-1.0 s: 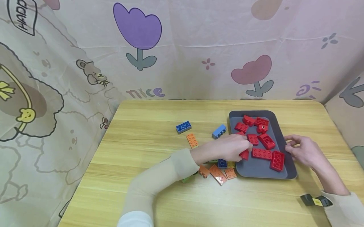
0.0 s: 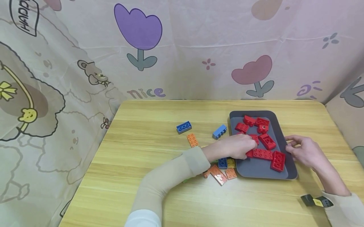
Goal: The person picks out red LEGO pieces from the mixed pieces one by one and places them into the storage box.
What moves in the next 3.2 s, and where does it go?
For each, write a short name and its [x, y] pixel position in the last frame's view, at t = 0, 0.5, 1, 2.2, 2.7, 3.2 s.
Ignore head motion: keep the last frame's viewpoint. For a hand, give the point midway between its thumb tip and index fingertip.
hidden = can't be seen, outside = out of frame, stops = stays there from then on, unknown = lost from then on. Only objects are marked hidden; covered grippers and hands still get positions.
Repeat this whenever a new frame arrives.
left hand: [248, 157] [246, 156] [246, 157] [248, 159] [243, 153] [225, 146]

